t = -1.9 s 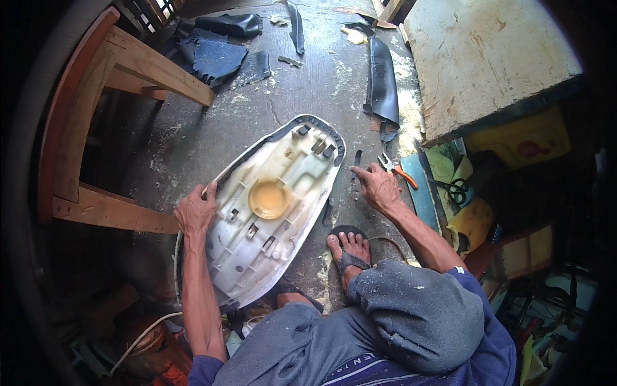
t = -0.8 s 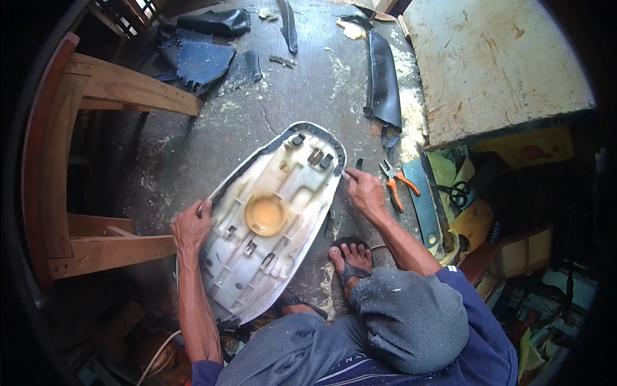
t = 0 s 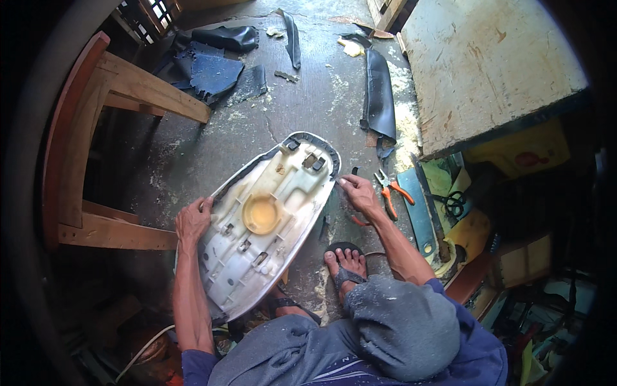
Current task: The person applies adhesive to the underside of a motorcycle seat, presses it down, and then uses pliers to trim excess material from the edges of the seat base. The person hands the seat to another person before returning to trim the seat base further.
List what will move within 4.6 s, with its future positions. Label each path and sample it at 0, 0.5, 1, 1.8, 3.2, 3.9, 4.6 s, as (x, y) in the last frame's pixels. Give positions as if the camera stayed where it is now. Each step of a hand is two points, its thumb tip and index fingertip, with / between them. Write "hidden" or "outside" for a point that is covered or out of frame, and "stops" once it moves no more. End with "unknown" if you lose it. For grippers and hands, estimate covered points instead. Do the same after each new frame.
motorcycle seat with white plastic base: (262, 220) (262, 219) (263, 220) (263, 219) (263, 222) (284, 266) (282, 264)
orange-handled screwdriver: (356, 218) (350, 220) hidden hidden hidden (426, 260) (395, 281)
left hand: (210, 199)/(205, 202) (209, 197)/(204, 200) (210, 199)/(204, 201) (210, 199)/(204, 203) (210, 203)/(202, 212) (242, 232)/(232, 234) (240, 224)/(230, 226)
right hand: (341, 182)/(336, 181) (338, 182)/(330, 187) (344, 182)/(345, 179) (351, 176)/(347, 170) (348, 164)/(352, 169) (380, 249)/(381, 247) (374, 247)/(372, 249)

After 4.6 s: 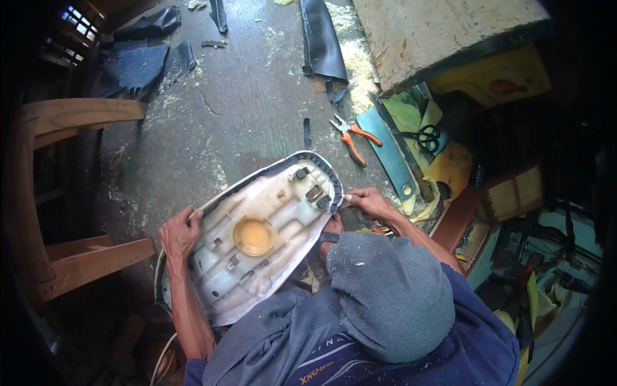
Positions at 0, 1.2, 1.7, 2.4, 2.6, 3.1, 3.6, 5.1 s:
motorcycle seat with white plastic base: (254, 239) (250, 238) (250, 238) (249, 238) (248, 238) (248, 239) (246, 237) (243, 255)
orange-handled screwdriver: (377, 229) (404, 206) (367, 223) (369, 211) hidden hidden hidden hidden
right hand: (345, 197)/(345, 199) (352, 192)/(349, 189) (342, 189)/(339, 193) (340, 181)/(337, 181) (341, 181)/(339, 177) (345, 187)/(339, 184) (342, 181)/(339, 179) (337, 210)/(337, 210)

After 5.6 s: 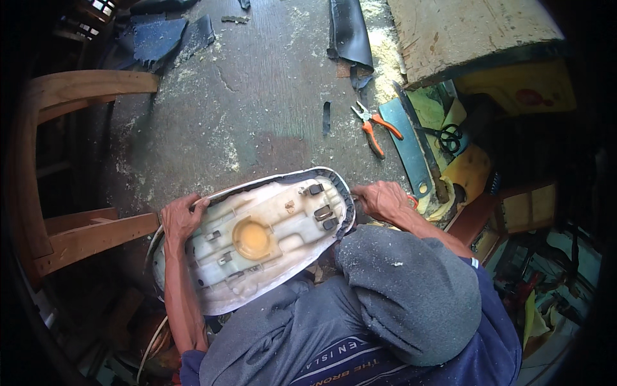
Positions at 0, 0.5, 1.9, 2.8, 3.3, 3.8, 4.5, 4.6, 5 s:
motorcycle seat with white plastic base: (253, 240) (253, 240) (252, 237) (253, 241) (254, 254) stops
orange-handled screwdriver: (411, 201) hidden (359, 198) (385, 202) (410, 199) (391, 218) (401, 202) (402, 199) (408, 190)
right hand: (363, 199)/(358, 194) (354, 196)/(352, 198) (349, 189)/(347, 190) (345, 188)/(348, 192) (359, 206)/(349, 201) (346, 209)/(345, 212) (348, 207)/(346, 217) (349, 206)/(347, 213) (356, 200)/(348, 198)

